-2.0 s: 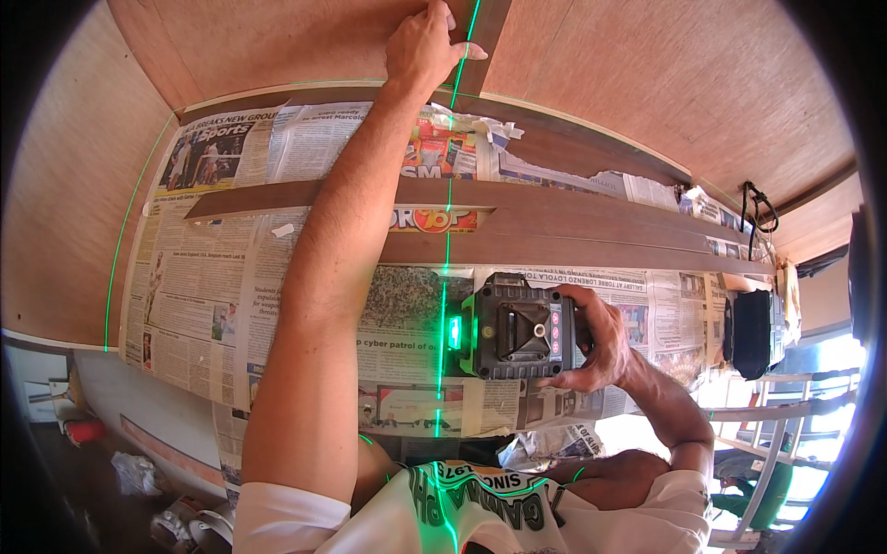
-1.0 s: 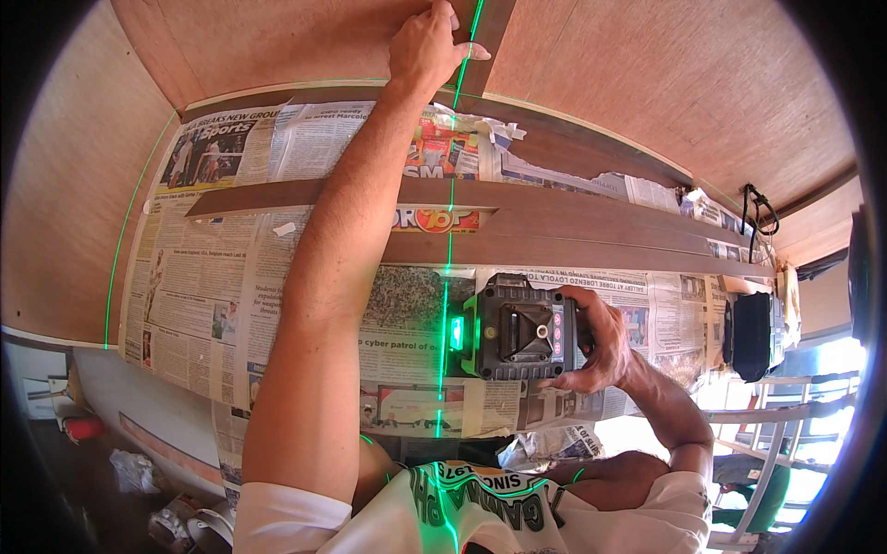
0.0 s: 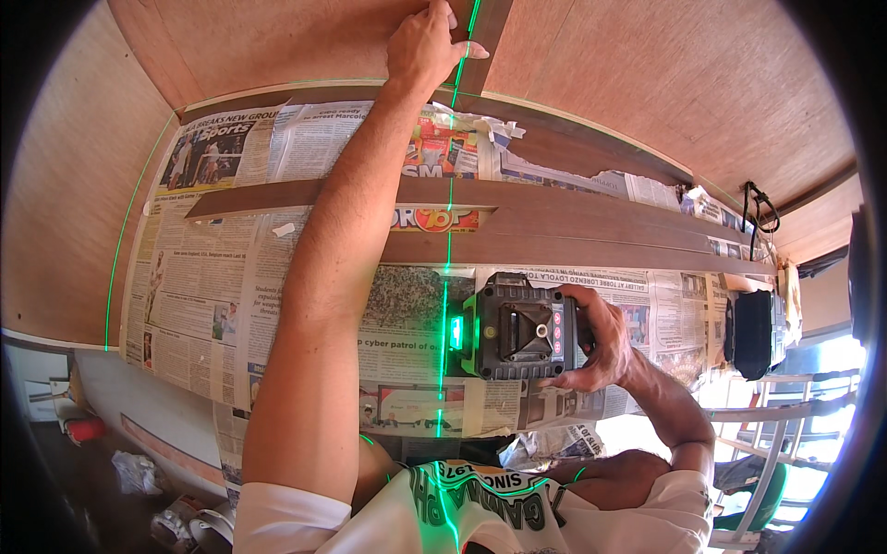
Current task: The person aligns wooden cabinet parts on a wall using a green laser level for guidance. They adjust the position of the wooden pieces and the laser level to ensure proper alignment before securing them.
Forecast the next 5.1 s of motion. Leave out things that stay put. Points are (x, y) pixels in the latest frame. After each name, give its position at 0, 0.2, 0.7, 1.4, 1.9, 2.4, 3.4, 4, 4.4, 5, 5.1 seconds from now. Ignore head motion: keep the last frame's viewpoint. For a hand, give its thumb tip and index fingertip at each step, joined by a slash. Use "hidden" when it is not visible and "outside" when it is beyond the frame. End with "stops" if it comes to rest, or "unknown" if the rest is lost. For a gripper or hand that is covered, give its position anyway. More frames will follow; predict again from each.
right hand: (541, 382)/(557, 289) (541, 383)/(556, 287) (542, 384)/(557, 288) (540, 382)/(556, 290) (539, 382)/(556, 290) (538, 381)/(556, 290) (537, 383)/(555, 290) (539, 403)/(557, 282) (543, 408)/(561, 277) (539, 402)/(558, 281) (539, 400)/(556, 282)

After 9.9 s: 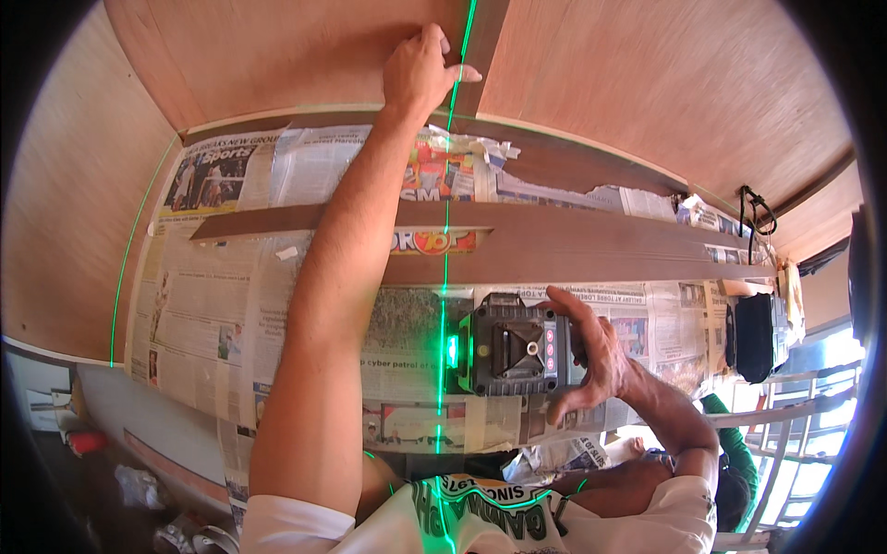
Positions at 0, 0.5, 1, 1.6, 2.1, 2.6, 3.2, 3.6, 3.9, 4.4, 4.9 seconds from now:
long brown wooden strip: (478, 48) (491, 8) outside outside outside outside outside outside outside outside hidden
left hand: (478, 74)/(438, 50) (478, 79)/(439, 54) (473, 83)/(442, 61) (445, 76)/(448, 55) (447, 75)/(450, 56) (443, 76)/(450, 51) (443, 75)/(450, 53) (443, 75)/(450, 52) (442, 76)/(450, 53) (445, 74)/(449, 57) (453, 77)/(452, 62)
right hand: (551, 423)/(559, 285) (592, 309)/(575, 268) (512, 51)/(540, 43) (462, 45)/(503, 42) (463, 45)/(503, 43) (461, 45)/(501, 43) (462, 45)/(500, 43) (463, 45)/(501, 42) (462, 46)/(501, 44) (462, 44)/(502, 40) (486, 61)/(501, 49)

